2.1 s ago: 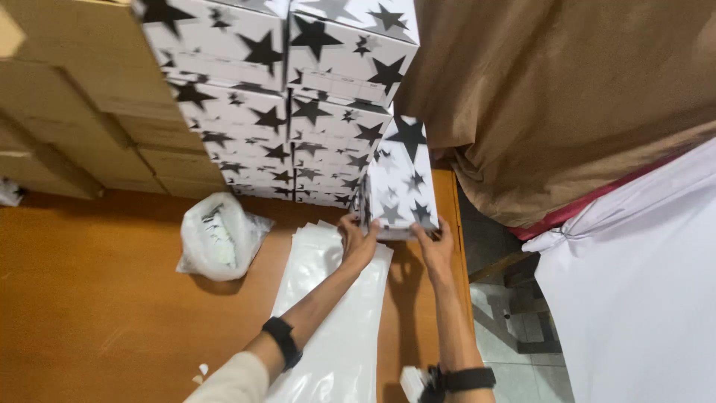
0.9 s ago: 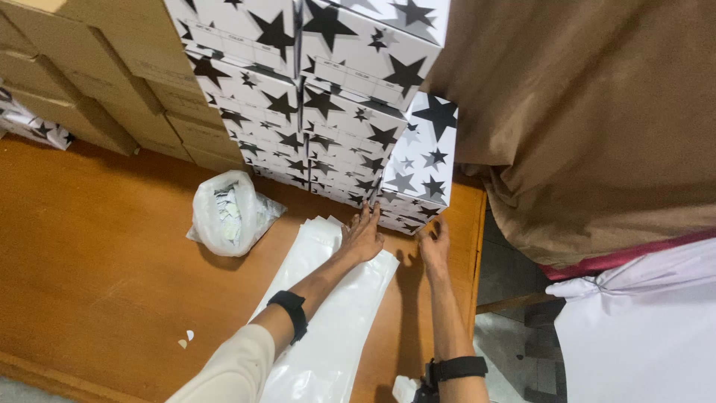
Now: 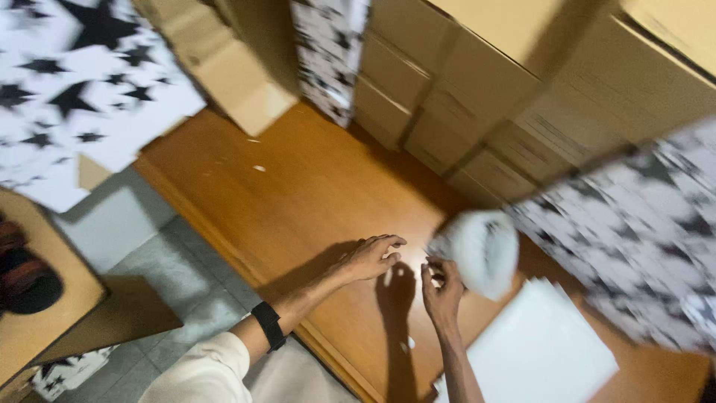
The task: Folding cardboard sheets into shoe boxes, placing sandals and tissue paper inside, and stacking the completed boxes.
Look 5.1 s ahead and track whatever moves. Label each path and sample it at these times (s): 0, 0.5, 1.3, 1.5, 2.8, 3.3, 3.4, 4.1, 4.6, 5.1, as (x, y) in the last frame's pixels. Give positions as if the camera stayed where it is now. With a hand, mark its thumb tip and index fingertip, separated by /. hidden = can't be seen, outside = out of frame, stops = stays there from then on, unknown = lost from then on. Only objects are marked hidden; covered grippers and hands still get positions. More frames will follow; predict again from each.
foldable star-printed cardboard box sheet: (78, 95) (78, 95) (107, 98) (124, 111) (354, 225) (338, 241) (331, 240) (327, 223) (336, 223) (336, 229)
left hand: (397, 256)/(403, 242) (233, 159)/(207, 140) (9, 97)/outside outside (339, 224)/(329, 176) (292, 225)/(322, 182) (296, 227)/(319, 183) (326, 227)/(334, 179) (306, 200)/(347, 191) (308, 206)/(344, 205)
right hand: (424, 265)/(427, 258) (298, 217)/(300, 205) (257, 191)/(254, 182) (261, 187)/(254, 174) (342, 265)/(359, 230) (384, 250)/(400, 241) (376, 249)/(398, 228) (337, 253)/(352, 219) (374, 254)/(407, 253) (390, 266)/(394, 267)

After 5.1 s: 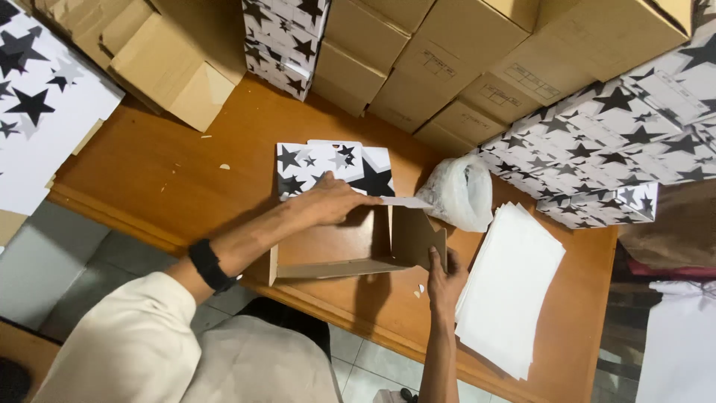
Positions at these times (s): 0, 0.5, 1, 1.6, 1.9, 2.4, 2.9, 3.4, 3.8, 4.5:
foldable star-printed cardboard box sheet: (352, 218) (335, 218) (340, 215) (337, 215) (332, 223) (336, 227) (361, 225) (361, 221) stops
left hand: (343, 208)/(380, 199) (332, 235)/(358, 222) (324, 271)/(344, 221) (321, 281)/(338, 209) (311, 265)/(308, 212) (296, 271)/(248, 206) (295, 248)/(314, 210) (296, 253)/(322, 221) (285, 239)/(315, 220) (303, 220)/(298, 203)
right hand: (435, 246)/(436, 245) (401, 251)/(400, 235) (375, 259)/(406, 217) (391, 254)/(394, 227) (382, 264)/(376, 250) (381, 284)/(383, 252) (394, 276)/(395, 254) (401, 283)/(389, 260) (402, 281)/(384, 262) (413, 249)/(402, 243)

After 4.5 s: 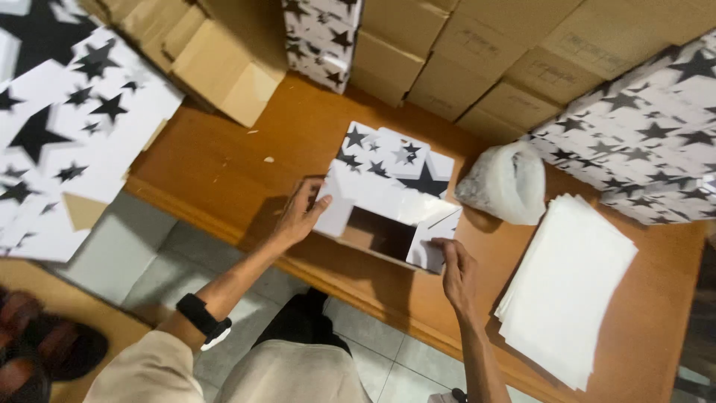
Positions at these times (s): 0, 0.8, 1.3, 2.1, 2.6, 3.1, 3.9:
foldable star-printed cardboard box sheet: (388, 205) (384, 213) (394, 201) (388, 208) (390, 207) (392, 200) (399, 191)
left hand: (332, 206)/(329, 190) (347, 211)/(319, 164) (348, 182)/(328, 150) (333, 182)/(314, 165) (347, 213)/(334, 169) (347, 194)/(332, 160) (320, 205)/(322, 174)
right hand: (441, 242)/(431, 236) (415, 240)/(458, 209) (430, 236)/(472, 216) (425, 247)/(465, 223) (425, 253)/(447, 236) (418, 234)/(460, 219) (448, 229)/(468, 208)

